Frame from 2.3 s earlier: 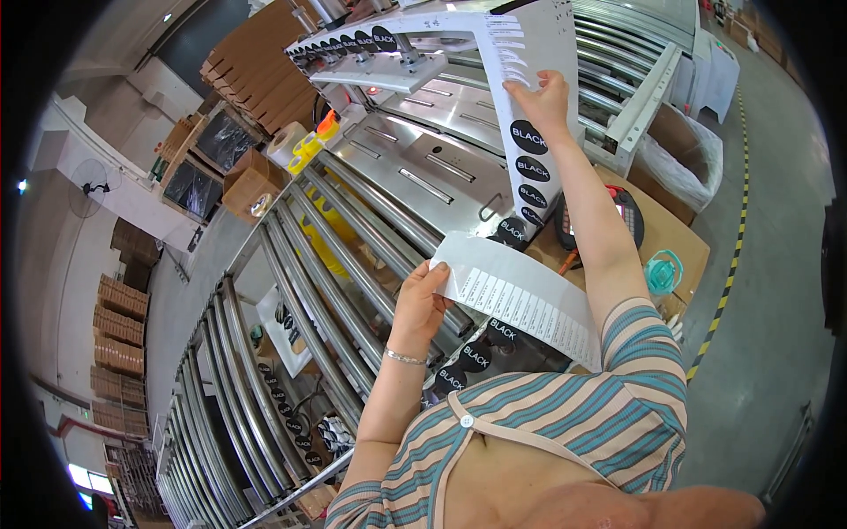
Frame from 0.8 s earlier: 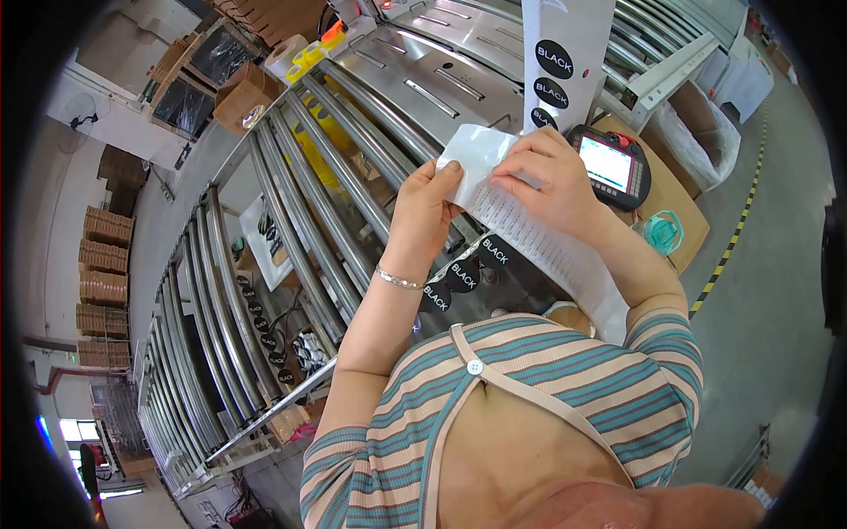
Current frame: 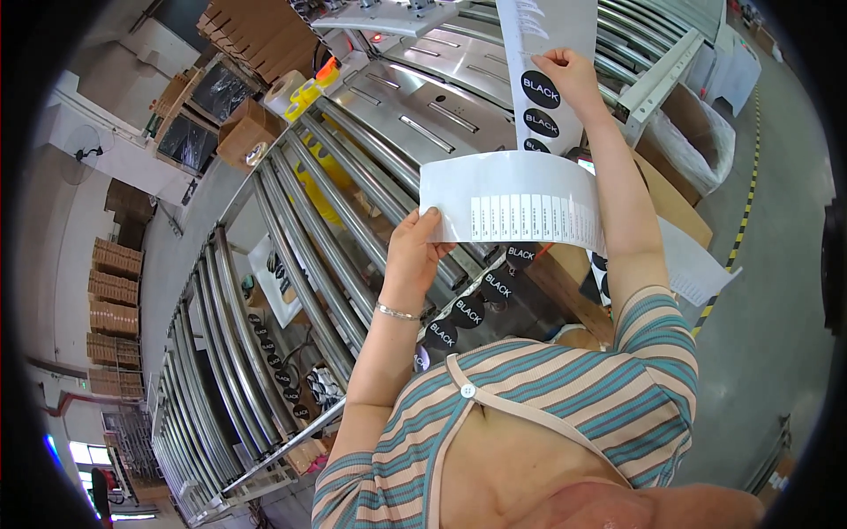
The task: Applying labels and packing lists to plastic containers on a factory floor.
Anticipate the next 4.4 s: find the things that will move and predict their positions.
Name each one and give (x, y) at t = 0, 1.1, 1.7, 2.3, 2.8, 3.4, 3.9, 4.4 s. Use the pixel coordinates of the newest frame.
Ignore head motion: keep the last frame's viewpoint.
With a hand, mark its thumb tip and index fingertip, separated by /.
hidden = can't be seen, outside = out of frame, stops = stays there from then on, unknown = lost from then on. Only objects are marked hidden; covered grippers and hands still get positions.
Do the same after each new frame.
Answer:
white label backing strip: (516, 198) (516, 238) (505, 244) (501, 283) (516, 278) (524, 283) (528, 282) (497, 231)
small white label: (547, 57) (539, 42) (533, 38) (533, 38) (533, 38) hidden hidden hidden
small white label: hidden hidden (470, 225) (457, 239) (470, 221) (474, 214) (479, 210) (483, 229)
left hand: (433, 207)/(444, 207) (435, 208)/(448, 206) (413, 205)/(442, 202) (429, 223)/(449, 219) (434, 221)/(456, 211) (443, 216)/(463, 206) (458, 206)/(470, 199) (460, 199)/(471, 198)
right hand: (536, 57)/(542, 61) (527, 42)/(556, 41) (487, 210)/(480, 183) (467, 248)/(462, 220) (483, 234)/(478, 213) (487, 218)/(484, 201) (491, 216)/(495, 203) (493, 230)/(498, 228)

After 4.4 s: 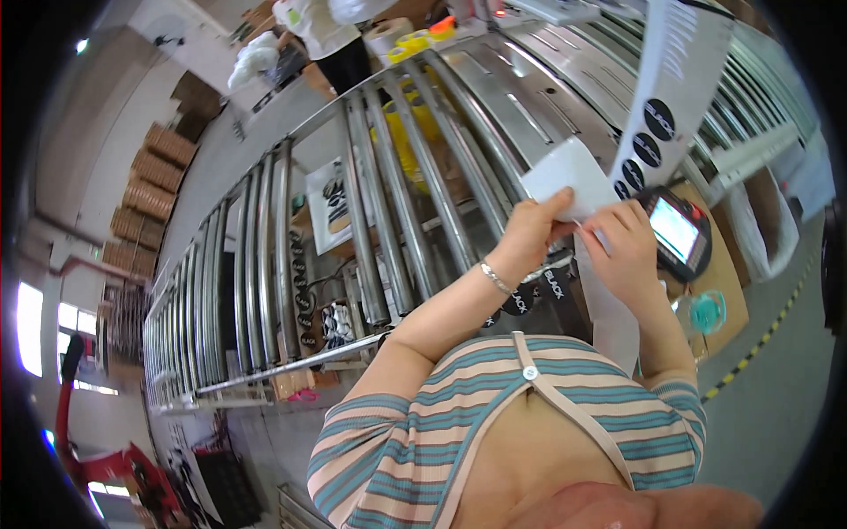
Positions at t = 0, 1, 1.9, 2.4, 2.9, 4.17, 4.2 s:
white label backing strip: (592, 231) (600, 317) (600, 314) (582, 321) (476, 336) hidden hidden
bundle of white plastic bags: (360, 7) (360, 7) (360, 7) (360, 7) (343, 140) (360, 453) (358, 455)
small white label: (580, 225) (646, 142) (667, 87) hidden hidden hidden hidden
left hand: (566, 189)/(573, 193) (582, 315)/(585, 324) (582, 304)/(585, 313) (565, 318)/(574, 324) (466, 332)/(477, 340) (431, 419)/(439, 416) (439, 417)/(447, 415)
right hand: (592, 228)/(598, 228) (644, 139)/(651, 141) (658, 80)/(676, 93) (542, 122)/(559, 98) (370, 109)/(411, 105) (382, 440)/(369, 431) (389, 436)/(377, 425)

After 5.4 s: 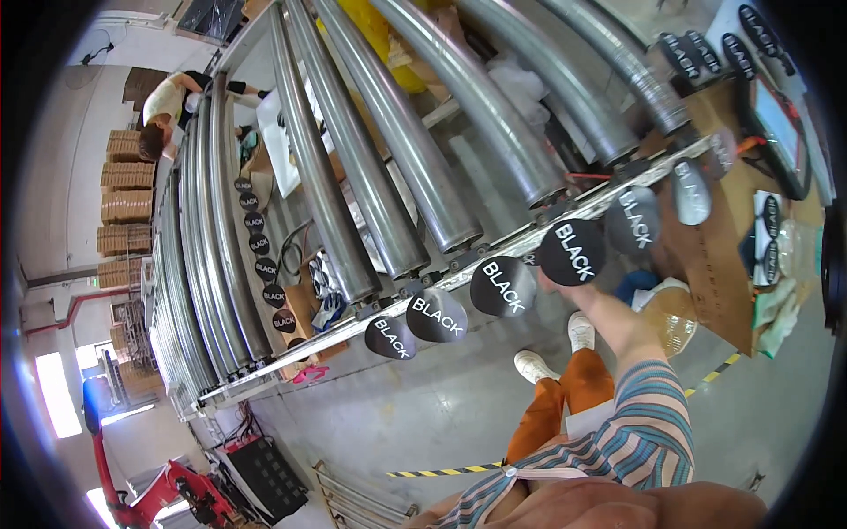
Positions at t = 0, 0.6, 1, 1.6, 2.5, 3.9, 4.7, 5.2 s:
white label backing strip: (589, 419) (684, 456) hidden hidden (817, 267) (805, 212) hidden hidden
small white label: hidden hidden hidden hidden hidden hidden (812, 197) (804, 170)
left hand: (553, 383)/(554, 381) (654, 447)/(658, 431) unknown
right hand: (537, 289)/(535, 287) (746, 426)/(701, 429) unknown

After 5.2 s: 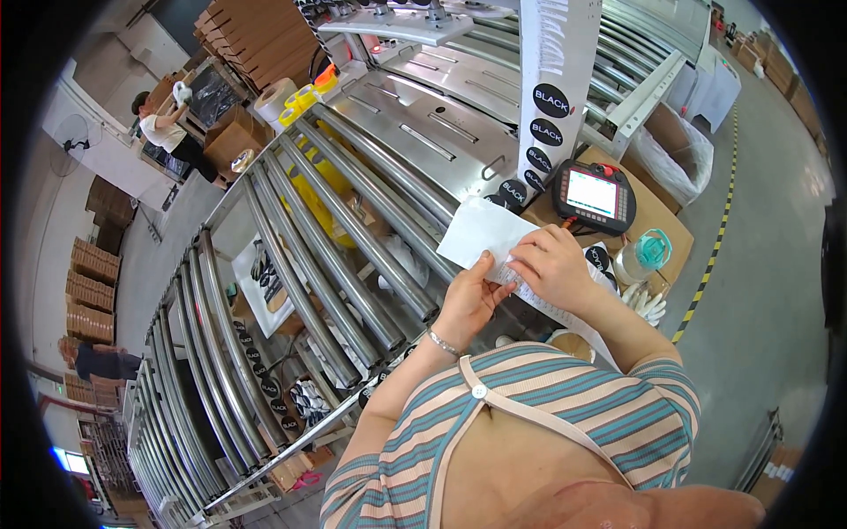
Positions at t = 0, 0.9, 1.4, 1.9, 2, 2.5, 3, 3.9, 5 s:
white label backing strip: (523, 271) (524, 247) (525, 256) (525, 256) (525, 253) (525, 238) (544, 259) stops
small white label: (507, 267) (516, 246) (516, 246) (512, 247) (512, 245) (515, 252) (564, 91) (556, 78) (549, 70)
left hand: (485, 251)/(502, 253) (491, 235)/(504, 234) (496, 236)/(507, 236) (491, 233)/(503, 238) (490, 232)/(502, 237) (487, 232)/(500, 234) (492, 240)/(505, 242) stops
right hand: (518, 267)/(520, 250) (531, 249)/(536, 233) (528, 246)/(532, 238) (527, 243)/(531, 235) (527, 242)/(530, 235) (526, 251)/(529, 246) (558, 94)/(571, 83) (544, 74)/(569, 73) outside

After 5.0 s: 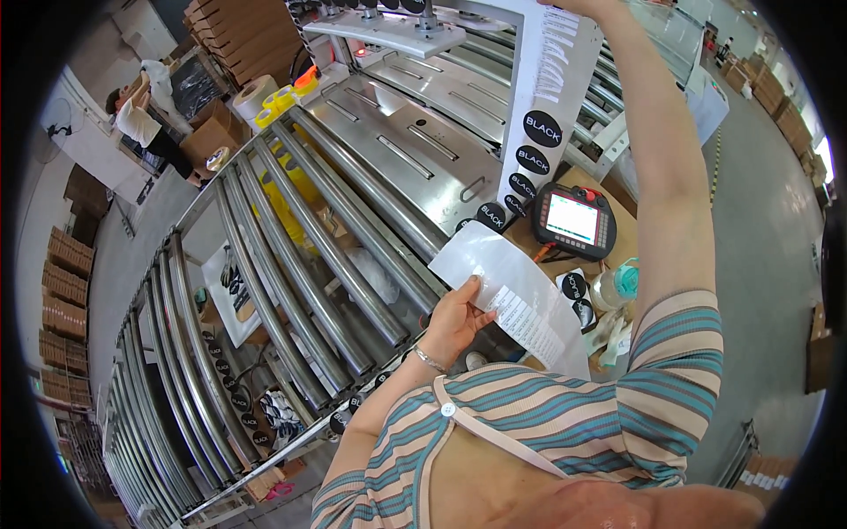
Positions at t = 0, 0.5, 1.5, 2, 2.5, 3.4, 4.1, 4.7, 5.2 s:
white label backing strip: (519, 291) (501, 276) (506, 268) (517, 270) (519, 279) (514, 279) (506, 275) (510, 279) (533, 296)
small white label: hidden (478, 266) (487, 264) (476, 135) outside hidden hidden hidden hidden
left hand: (472, 276)/(486, 279) (447, 247)/(464, 248) (453, 241)/(468, 241) (445, 239)/(464, 236) (453, 244)/(470, 244) (452, 247)/(470, 245) (464, 252)/(482, 256) (465, 246)/(482, 244) (462, 240)/(482, 240)
right hand: outside (504, 242)/(502, 225) (502, 261)/(505, 254) (499, 117)/(501, 113) outside (498, 74)/(513, 57) (502, 239)/(499, 212) (500, 263)/(508, 253) (500, 271)/(498, 262)

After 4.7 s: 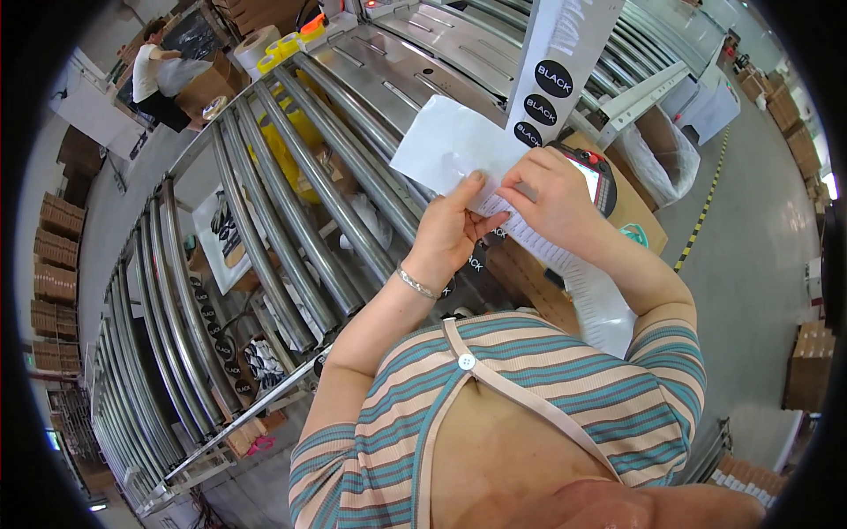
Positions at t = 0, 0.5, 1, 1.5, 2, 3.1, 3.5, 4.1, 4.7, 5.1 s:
white label backing strip: (516, 212) (538, 232) (533, 200) (536, 224) (533, 220) (528, 208) (521, 200) (528, 208) (539, 197) (543, 206)
small white label: (492, 201) (490, 206) (478, 144) outside outside hidden hidden hidden hidden hidden
small white label: hidden hidden hidden hidden hidden hidden (482, 165) (489, 183) (480, 175) (483, 58)
left hand: (472, 174)/(489, 176) (467, 172)/(487, 175) (457, 156)/(478, 160) (468, 171)/(485, 175) (466, 173)/(484, 176) (442, 159)/(461, 161) (438, 147)/(460, 146) (456, 157)/(473, 157) (453, 153)/(472, 153) (459, 161)/(475, 160)
right hand: (507, 192)/(517, 183) (507, 201)/(506, 190) (491, 118)/(491, 112) outside outside (507, 27)/(511, 12) (500, 166)/(501, 147) (501, 172)/(509, 164) (501, 182)/(505, 173) (496, 42)/(501, 34)

